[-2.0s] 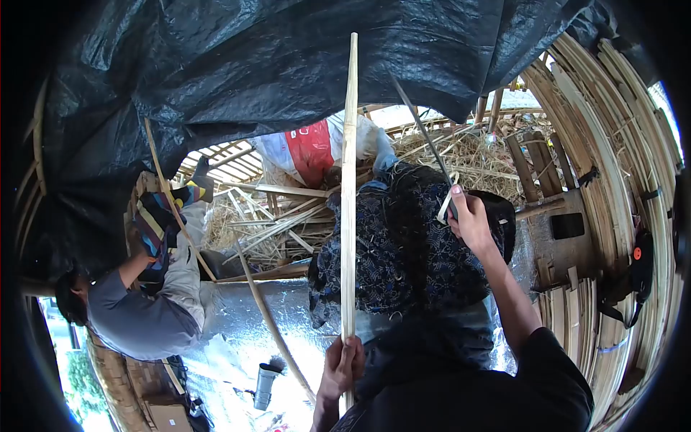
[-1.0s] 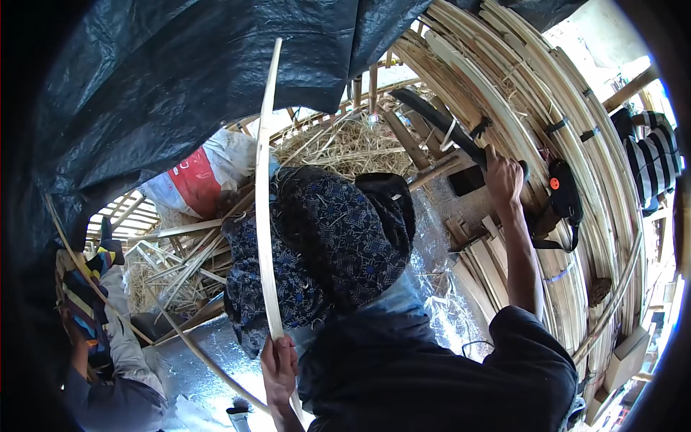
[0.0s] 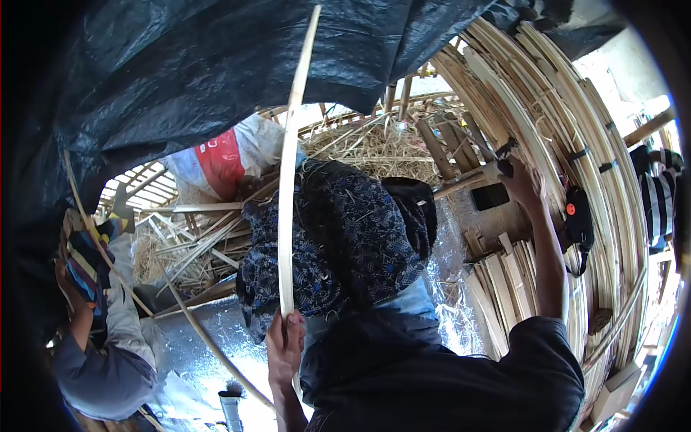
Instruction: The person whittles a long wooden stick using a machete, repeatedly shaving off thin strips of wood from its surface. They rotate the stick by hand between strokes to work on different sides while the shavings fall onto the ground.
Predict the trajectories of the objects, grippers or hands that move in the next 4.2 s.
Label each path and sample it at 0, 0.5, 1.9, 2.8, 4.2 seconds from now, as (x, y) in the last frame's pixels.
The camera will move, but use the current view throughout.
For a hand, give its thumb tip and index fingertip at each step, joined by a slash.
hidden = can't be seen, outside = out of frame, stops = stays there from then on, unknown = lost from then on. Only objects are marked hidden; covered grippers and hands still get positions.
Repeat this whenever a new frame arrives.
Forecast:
long pale bamboo stick: (285, 207) (303, 201) (334, 219) (340, 224) (346, 224)
machete with black handle: (488, 143) (388, 227) (286, 281) (300, 232) (357, 187)
left hand: (292, 313)/(302, 323) (303, 310)/(313, 320) (324, 323)/(316, 323) (331, 341)/(321, 340) (324, 346)/(318, 349)
right hand: (497, 175)/(507, 161) (378, 244)/(381, 239) (343, 276)/(358, 254) (359, 245)/(383, 235) (376, 213)/(386, 231)

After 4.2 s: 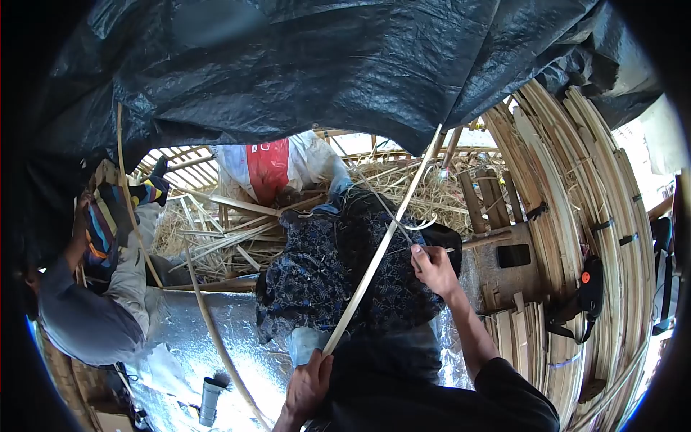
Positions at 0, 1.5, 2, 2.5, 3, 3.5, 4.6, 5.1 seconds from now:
long pale bamboo stick: (380, 253) (369, 243) (356, 234) (351, 237) (361, 245) (361, 254) (348, 238) (310, 250)
machete with black handle: (397, 221) (368, 204) (309, 277) (299, 282) (304, 292) (338, 223) (299, 330) (421, 163)
left hand: (330, 360)/(323, 361) (322, 360)/(317, 361) (316, 340)/(309, 344) (316, 332)/(310, 334) (321, 340)/(315, 341) (322, 352)/(314, 355) (318, 341)/(323, 364) (291, 379)/(300, 398)
right hand: (410, 249)/(413, 268) (406, 244)/(418, 245) (356, 289)/(382, 276) (340, 298)/(368, 286) (354, 300)/(380, 284) (377, 265)/(401, 257) (356, 325)/(374, 297) (426, 203)/(428, 222)

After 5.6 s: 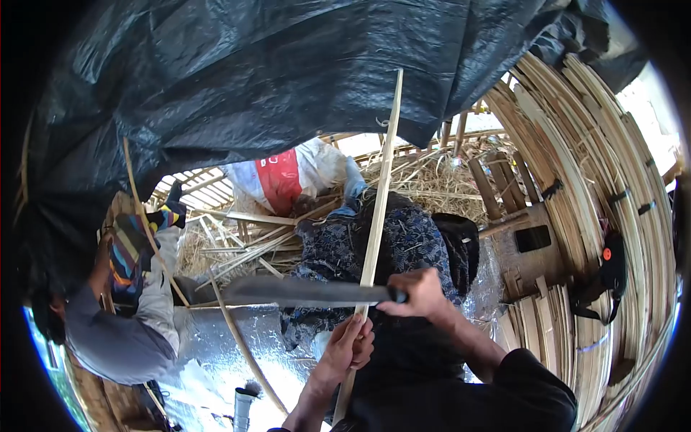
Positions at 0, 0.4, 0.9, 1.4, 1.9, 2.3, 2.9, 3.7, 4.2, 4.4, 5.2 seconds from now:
long pale bamboo stick: (374, 243) (362, 249) (356, 259) (358, 248) (375, 257) (343, 265) (379, 265) (354, 298) (321, 303) (330, 288) (373, 253)
machete with black handle: (318, 293) (346, 269) (346, 250) (347, 295) (384, 233) (356, 254) (349, 270) (375, 259) (493, 180) (486, 184) (332, 356)
left hand: (355, 314)/(362, 335) (337, 352)/(345, 378) (342, 319)/(352, 339) (333, 355)/(340, 378) (352, 316)/(356, 340) (326, 366)/(332, 388) (361, 313)/(368, 337) (324, 372)/(333, 397) (307, 373)/(322, 392) (319, 344)/(340, 358) (356, 340)/(358, 361)
right hand: (380, 305)/(398, 289) (401, 267)/(415, 243) (400, 275)/(413, 264) (401, 277)/(417, 256) (423, 277)/(431, 271) (408, 272)/(422, 261) (401, 305)/(413, 290) (417, 274)/(438, 253) (506, 215)/(497, 225) (483, 229)/(474, 242) (380, 333)/(392, 295)

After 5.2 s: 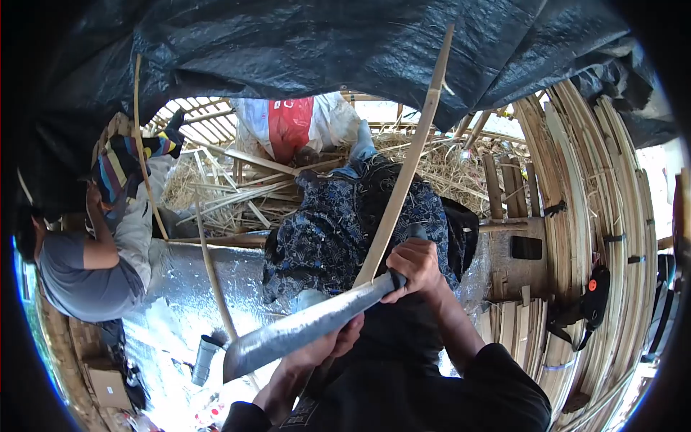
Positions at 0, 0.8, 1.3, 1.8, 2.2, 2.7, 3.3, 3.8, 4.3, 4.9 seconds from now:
long pale bamboo stick: (391, 216) (352, 231) (358, 231) (391, 240) (369, 238) (366, 249) (365, 270) (359, 275) (359, 267) (357, 261)
machete with black handle: (321, 318) (337, 227) (357, 208) (321, 322) (344, 208) (332, 256) (388, 207) (424, 178) (426, 163) (419, 167)
left hand: (355, 304)/(351, 327) (331, 273)/(338, 306) (331, 272)/(338, 307) (364, 280)/(364, 315) (344, 278)/(351, 312) (341, 291)/(344, 322) (327, 325)/(327, 353) (319, 328)/(319, 357) (325, 316)/(324, 345) (327, 315)/(326, 343)
right hand: (375, 301)/(395, 265) (387, 269)/(410, 250) (396, 272)/(406, 260) (376, 313)/(398, 275) (391, 264)/(415, 243) (389, 269)/(412, 246) (422, 242)/(440, 227) (438, 216)/(451, 218) (442, 216)/(444, 234) (437, 213)/(447, 212)

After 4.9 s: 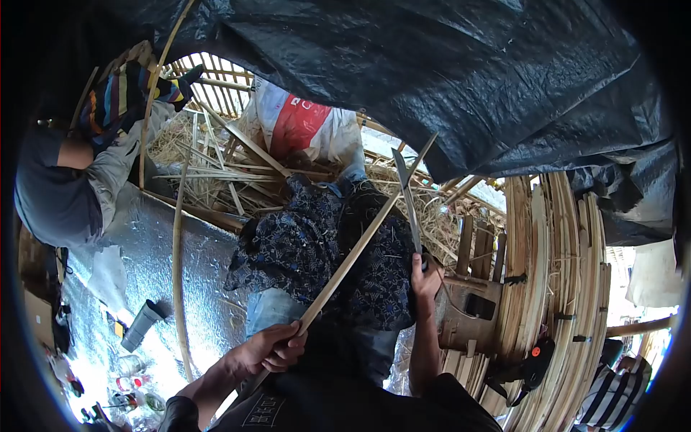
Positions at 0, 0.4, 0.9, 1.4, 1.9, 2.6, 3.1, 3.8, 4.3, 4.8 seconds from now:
long pale bamboo stick: (339, 275) (341, 266) (369, 277) (336, 249) (371, 236) (339, 238) (368, 238) (356, 264) (345, 243) (343, 243)
machete with black handle: (411, 207) (386, 227) (470, 202) (422, 202) (309, 300) (434, 220) (257, 313) (321, 220) (252, 277) (254, 304)
left hand: (296, 319)/(288, 346) (295, 312)/(285, 338) (298, 333)/(291, 358) (309, 294)/(312, 314) (309, 304)/(312, 329) (306, 275)/(320, 289) (312, 291)/(319, 326) (307, 313)/(320, 310) (300, 303)/(299, 332) (293, 301)/(287, 332)
right hand: (415, 253)/(423, 255) (397, 273)/(410, 269) (454, 235)/(440, 251) (413, 255)/(410, 268) (361, 291)/(384, 269) (432, 271)/(426, 284) (321, 320)/(346, 299) (353, 286)/(362, 287) (320, 307)/(338, 296) (315, 314)/(340, 293)

